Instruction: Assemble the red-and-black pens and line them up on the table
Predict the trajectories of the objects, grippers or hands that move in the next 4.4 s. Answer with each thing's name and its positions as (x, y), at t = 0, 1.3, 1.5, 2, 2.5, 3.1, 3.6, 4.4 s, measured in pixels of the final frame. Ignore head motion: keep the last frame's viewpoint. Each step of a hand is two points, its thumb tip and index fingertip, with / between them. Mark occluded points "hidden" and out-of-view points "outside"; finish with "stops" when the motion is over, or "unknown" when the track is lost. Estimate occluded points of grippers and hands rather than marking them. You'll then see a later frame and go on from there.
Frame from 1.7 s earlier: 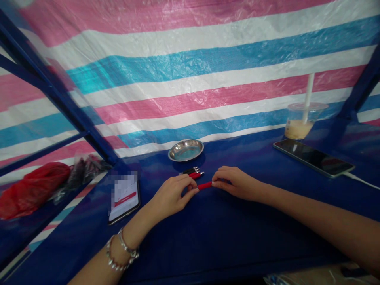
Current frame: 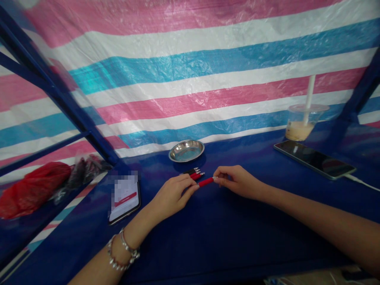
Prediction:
red-grip pen: (205, 182) (206, 183) (206, 182) (201, 182) (200, 188) stops
red-grip pen: (197, 177) (197, 177) (197, 177) (197, 177) (197, 177) (198, 180) (206, 180) (206, 181)
left hand: (198, 188)/(197, 191) (199, 188)/(198, 191) (198, 188)/(198, 191) (196, 187)/(192, 191) (195, 187)/(190, 187) (191, 184)/(189, 184) (198, 185)/(198, 185) (198, 185)/(199, 184)
right hand: (215, 181)/(215, 184) (216, 181)/(216, 178) (216, 180)/(217, 179) (232, 171)/(229, 172) (234, 172)/(231, 167) (222, 176)/(220, 173) (216, 176)/(220, 183) (214, 176)/(217, 177)

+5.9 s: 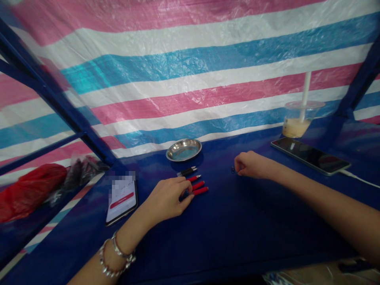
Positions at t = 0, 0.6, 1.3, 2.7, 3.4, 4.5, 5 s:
red-grip pen: (192, 180) (192, 180) (190, 178) (200, 179) (201, 179) (191, 178) (191, 179)
left hand: (192, 195)/(191, 195) (193, 193)/(188, 190) (184, 181)/(184, 182) (193, 182)/(193, 181) (193, 183)/(193, 181) (187, 182)/(186, 180) (181, 179)/(180, 177)
right hand: (242, 172)/(239, 173) (234, 170)/(233, 168) (225, 165)/(226, 159) (212, 175)/(215, 183) (211, 181)/(212, 177) (241, 170)/(235, 174) (236, 174)/(235, 169)

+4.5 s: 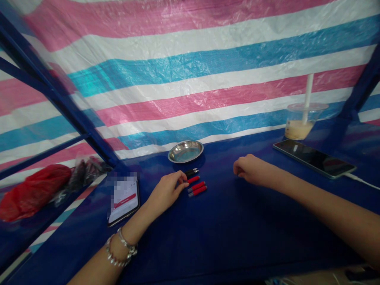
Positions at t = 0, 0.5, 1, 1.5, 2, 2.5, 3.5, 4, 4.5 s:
black-grip pen: (190, 174) (190, 174) (189, 175) (204, 180) (204, 180) (205, 180) (188, 177) (190, 181) (190, 181)
black-grip pen: (189, 172) (189, 172) (189, 172) (189, 172) (189, 172) (189, 172) (189, 172) (187, 174) (199, 175)
left hand: (189, 184)/(187, 182) (183, 181)/(182, 179) (183, 179)/(182, 179) (195, 185)/(196, 184) (194, 187)/(196, 188) (196, 185)/(198, 186) (182, 180)/(180, 185) (182, 178)/(180, 175) (192, 182)/(192, 180)
right hand: (243, 173)/(237, 177) (237, 176)/(237, 171) (228, 174)/(230, 173) (213, 176)/(219, 188) (215, 180)/(217, 183) (214, 175)/(221, 184) (232, 178)/(230, 181) (232, 179)/(229, 178) (214, 173)/(216, 180)

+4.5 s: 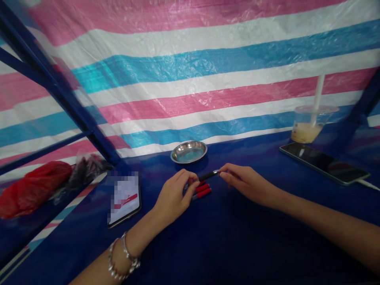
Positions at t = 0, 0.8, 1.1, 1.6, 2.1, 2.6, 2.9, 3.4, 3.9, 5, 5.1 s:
black-grip pen: (207, 177) (213, 185) (212, 184) (211, 183) (205, 178) (191, 180) (192, 178) (193, 179) (194, 178) stops
left hand: (198, 183)/(198, 181) (204, 192)/(205, 193) (203, 191)/(203, 192) (201, 189)/(202, 189) (195, 183)/(197, 184) (184, 181)/(183, 183) (193, 181)/(189, 183) (200, 198)/(191, 182) (199, 195)/(192, 179) (197, 200)/(194, 198) (198, 199)/(194, 199)
right hand: (221, 175)/(223, 182) (222, 179)/(221, 178) (220, 181)/(219, 177) (225, 183)/(222, 185) (226, 181)/(222, 183) (234, 182)/(232, 188) (235, 183)/(230, 185) (234, 185)/(229, 184) (233, 186)/(228, 185) (236, 183)/(233, 184) (232, 184)/(228, 183)

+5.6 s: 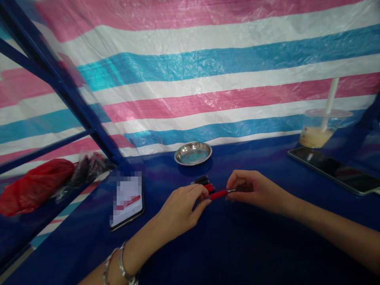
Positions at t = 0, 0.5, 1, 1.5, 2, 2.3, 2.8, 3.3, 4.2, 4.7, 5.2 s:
left hand: (210, 201)/(208, 201) (211, 201)/(209, 202) (209, 198)/(207, 197) (208, 197)/(208, 196) (208, 197)/(209, 197) (208, 200)/(207, 198) (208, 199)/(207, 197) (209, 199)/(207, 197) (203, 197)/(201, 195) (201, 194)/(200, 194) (206, 198)/(206, 196)
right hand: (229, 199)/(230, 193) (232, 195)/(231, 194) (231, 192)/(227, 191) (231, 192)/(230, 194) (231, 192)/(231, 193) (231, 194)/(229, 195) (228, 195)/(226, 189) (228, 194)/(228, 191) (249, 184)/(246, 184) (236, 184)/(233, 182) (229, 192)/(229, 190)

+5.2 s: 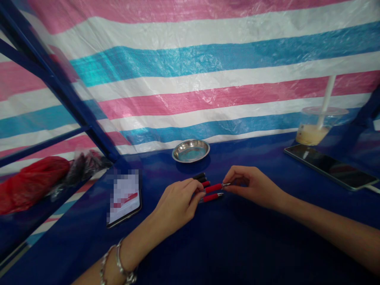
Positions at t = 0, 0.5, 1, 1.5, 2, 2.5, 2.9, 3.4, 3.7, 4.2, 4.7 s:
red-grip pen: (213, 188) (213, 189) (213, 188) (214, 188) (214, 188) (214, 189) (215, 189) (205, 184) (207, 191) stops
left hand: (203, 194)/(203, 193) (203, 195)/(205, 194) (204, 195)/(204, 193) (204, 194)/(204, 192) (204, 195)/(205, 192) (203, 195)/(204, 195) (204, 194)/(204, 192) (197, 190)/(196, 188) (198, 192)/(197, 192) (195, 189)/(193, 188) (200, 188)/(201, 187)
right hand: (226, 189)/(226, 186) (226, 189)/(226, 186) (223, 188)/(223, 185) (225, 186)/(226, 188) (227, 186)/(226, 190) (228, 188)/(227, 191) (227, 187)/(230, 194) (234, 173)/(233, 172) (242, 172)/(244, 169) (239, 171)/(239, 172) (228, 183)/(227, 180)

